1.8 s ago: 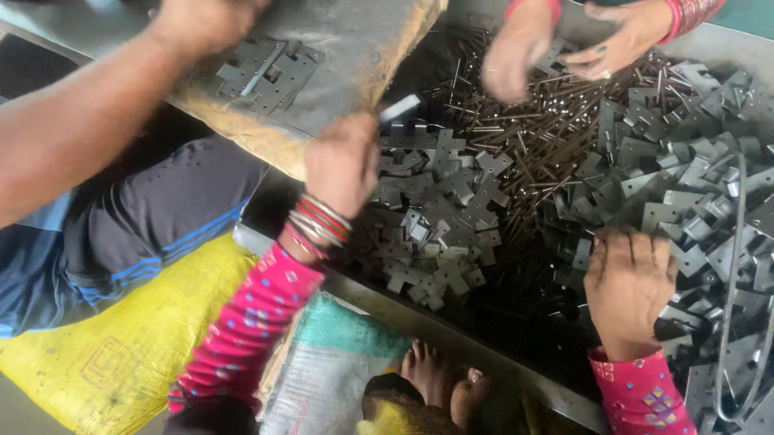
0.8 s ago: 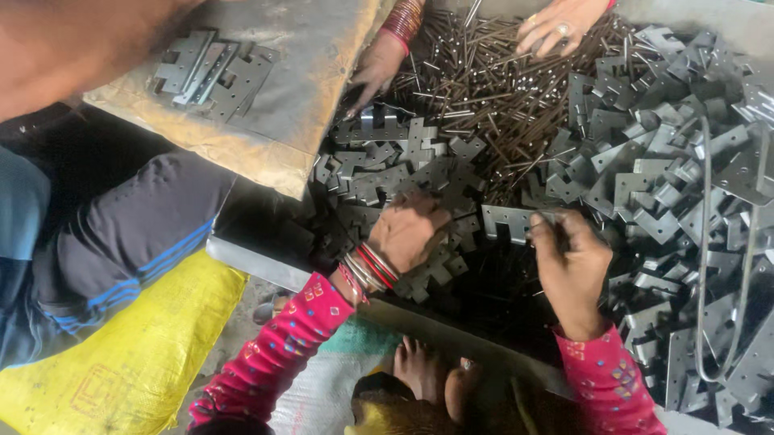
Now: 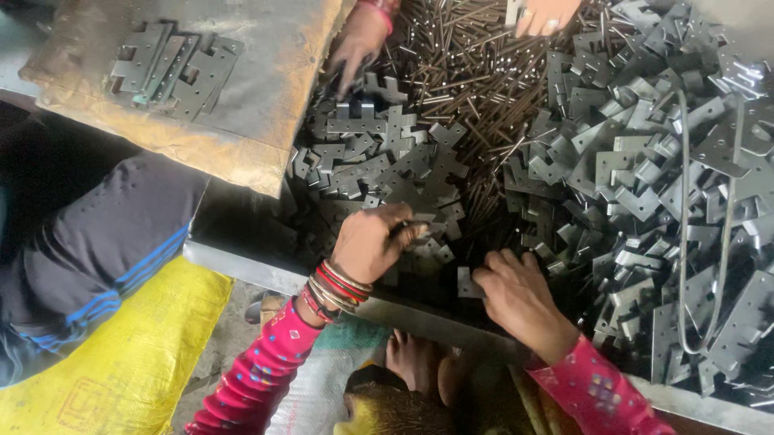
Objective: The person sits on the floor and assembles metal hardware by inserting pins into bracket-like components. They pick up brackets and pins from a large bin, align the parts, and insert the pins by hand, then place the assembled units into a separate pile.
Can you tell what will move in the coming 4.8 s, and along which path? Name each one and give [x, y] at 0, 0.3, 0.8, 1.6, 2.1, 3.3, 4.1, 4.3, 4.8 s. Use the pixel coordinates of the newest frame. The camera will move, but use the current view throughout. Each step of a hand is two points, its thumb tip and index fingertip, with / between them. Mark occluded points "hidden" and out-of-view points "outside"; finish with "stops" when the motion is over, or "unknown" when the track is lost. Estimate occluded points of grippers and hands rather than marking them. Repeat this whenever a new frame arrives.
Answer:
notched steel hinge leaf: [472, 282] [563, 250] [470, 245] [596, 210] [458, 222] [190, 71] [190, 71] [190, 71] hidden
notched steel hinge leaf: [415, 230] [419, 206] [413, 195] [389, 194] [448, 227] [154, 66] [154, 66] [154, 66] hidden
metal hinge pin: hidden [492, 244] [500, 245] [512, 246] hidden hidden hidden hidden hidden
notched steel hinge leaf: hidden hidden hidden hidden hidden [623, 163] [489, 282] [592, 231] [465, 234]
notched steel hinge leaf: hidden hidden hidden hidden hidden hidden [435, 246] [425, 186] [456, 240]
left hand: [421, 232]/[409, 223] [388, 199]/[398, 196] [398, 206]/[401, 196] [381, 193]/[385, 190] [434, 250]/[436, 217] [416, 243]/[426, 222] [434, 228]/[421, 197] [411, 212]/[405, 171] [455, 259]/[455, 226]
right hand: [489, 294]/[478, 277] [523, 248]/[518, 246] [473, 262]/[484, 242] [557, 215]/[548, 212] [457, 262]/[469, 219] [640, 224]/[642, 203] [503, 289]/[491, 270] [539, 247]/[542, 239] [469, 259]/[468, 230]

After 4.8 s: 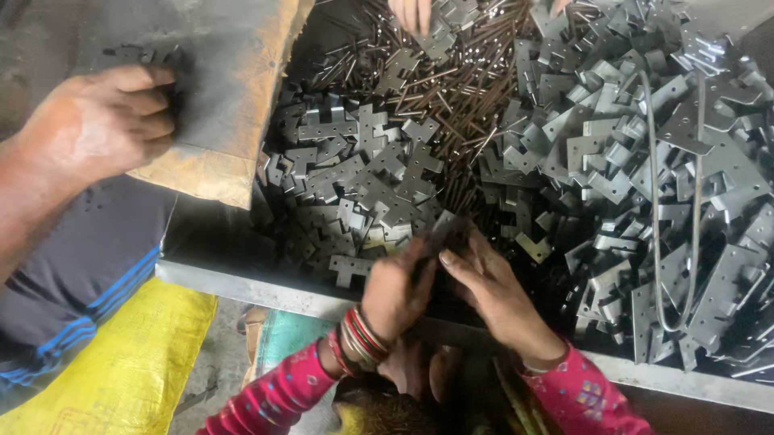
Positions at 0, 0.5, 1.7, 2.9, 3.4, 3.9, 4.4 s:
notched steel hinge leaf: [445, 232] [187, 64] [180, 86] hidden hidden hidden hidden
notched steel hinge leaf: [435, 239] hidden [163, 85] hidden hidden hidden hidden
notched steel hinge leaf: hidden hidden [412, 248] [410, 215] [170, 73] [162, 82] [162, 82]
notched steel hinge leaf: hidden hidden [470, 272] [421, 224] [308, 160] [173, 84] [173, 84]
notched steel hinge leaf: hidden hidden hidden hidden hidden [520, 232] [638, 176]
left hand: [436, 258]/[435, 224] [187, 94]/[168, 57] [406, 243]/[412, 230] [386, 234]/[400, 205] [180, 100]/[162, 56] [374, 213]/[380, 197] [416, 250]/[419, 217]
right hand: [451, 256]/[450, 226] [521, 254]/[534, 236] [492, 277]/[479, 258] [496, 243]/[508, 220] [498, 235]/[512, 228] [556, 230]/[565, 223] [662, 225]/[671, 217]

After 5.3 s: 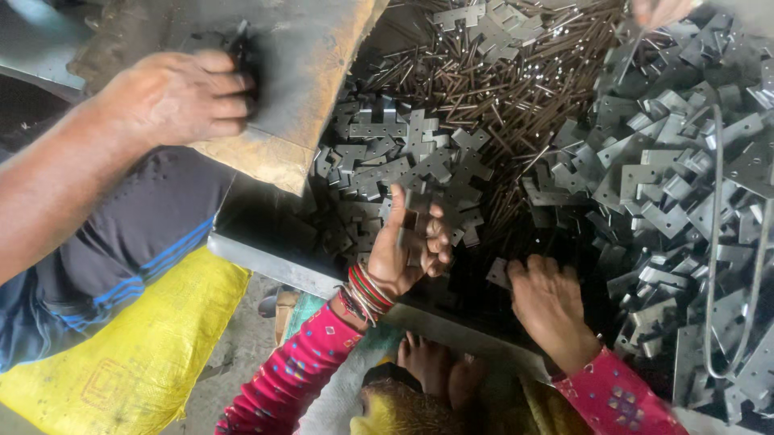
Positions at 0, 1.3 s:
notched steel hinge leaf: [501, 273] [466, 229]
notched steel hinge leaf: [414, 217] [456, 234]
left hand: [399, 195]/[433, 219] [454, 256]/[451, 224]
right hand: [522, 289]/[520, 268] [489, 259]/[479, 231]

